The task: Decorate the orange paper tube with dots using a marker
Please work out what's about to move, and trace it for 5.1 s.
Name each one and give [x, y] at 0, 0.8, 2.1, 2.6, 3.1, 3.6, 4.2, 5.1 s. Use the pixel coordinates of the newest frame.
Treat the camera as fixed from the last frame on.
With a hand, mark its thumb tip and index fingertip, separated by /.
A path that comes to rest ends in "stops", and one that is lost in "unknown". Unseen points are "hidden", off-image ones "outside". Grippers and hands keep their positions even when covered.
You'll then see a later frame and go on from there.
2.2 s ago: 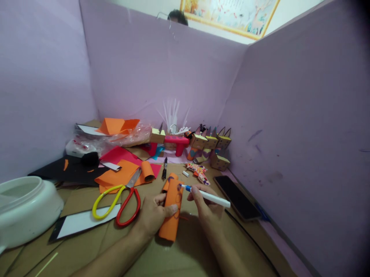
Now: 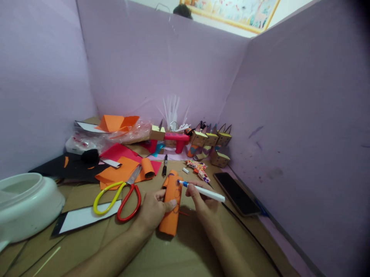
long orange paper tube with dots: [172, 204] [171, 204] [171, 204] [172, 203] [170, 202] [179, 207] [176, 204] [175, 198]
white marker with blue tip: [202, 191] [206, 190] [205, 191] [203, 191] [212, 186] [197, 183] [198, 183] [205, 185]
left hand: [180, 203]/[180, 198] [181, 203]/[178, 198] [180, 203]/[180, 197] [180, 203]/[180, 197] [179, 199]/[178, 193] [185, 205]/[184, 198] [187, 208]/[184, 202] [187, 202]/[181, 195]
right hand: [189, 185]/[186, 186] [193, 183]/[190, 186] [192, 184]/[190, 190] [190, 185]/[187, 188] [201, 176]/[200, 171] [190, 184]/[189, 177] [191, 179]/[190, 176] [194, 177]/[191, 180]

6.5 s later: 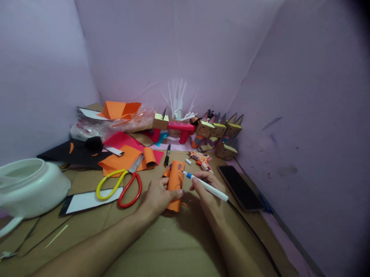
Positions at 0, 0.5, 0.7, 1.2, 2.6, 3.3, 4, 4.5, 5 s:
white marker with blue tip: [205, 185] [203, 189] [201, 190] [202, 192] [203, 187] [203, 189] [215, 183] [209, 175] [209, 176]
right hand: [193, 177]/[194, 177] [192, 181]/[190, 182] [191, 182]/[188, 182] [190, 183]/[187, 188] [194, 180]/[190, 183] [192, 180]/[190, 186] [204, 172]/[199, 179] [200, 170]/[198, 172] [201, 172]/[199, 176]

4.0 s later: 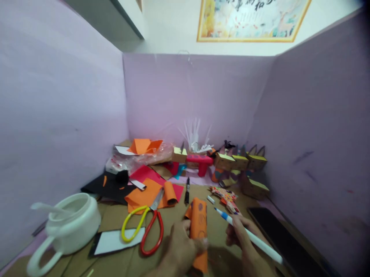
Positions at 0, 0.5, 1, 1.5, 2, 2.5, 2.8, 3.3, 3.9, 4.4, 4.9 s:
long orange paper tube with dots: [199, 235] [197, 225] [194, 229] [197, 231] stops
white marker with blue tip: [247, 234] [238, 221] [238, 223] [231, 231] [232, 231] [229, 231] [229, 231] [231, 231] [231, 232] [233, 229] [230, 232]
right hand: [232, 217]/[227, 224] [226, 213]/[223, 215] [227, 217]/[226, 221] [218, 222]/[213, 220] [217, 222]/[212, 220] [215, 222]/[209, 219] [215, 222]/[210, 220] [218, 221]/[212, 222] [217, 222]/[213, 225] [219, 221]/[215, 222] [215, 223]/[211, 226]

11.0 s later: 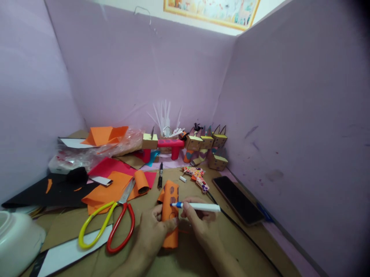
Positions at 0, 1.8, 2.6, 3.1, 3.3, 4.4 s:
white marker with blue tip: [197, 206] [203, 200] [201, 202] [197, 204] [199, 202] [199, 205]
right hand: [184, 201]/[181, 205] [194, 193]/[187, 196] [190, 195]/[186, 202] [185, 199]/[180, 202] [187, 197]/[183, 203] [188, 198]/[185, 208]

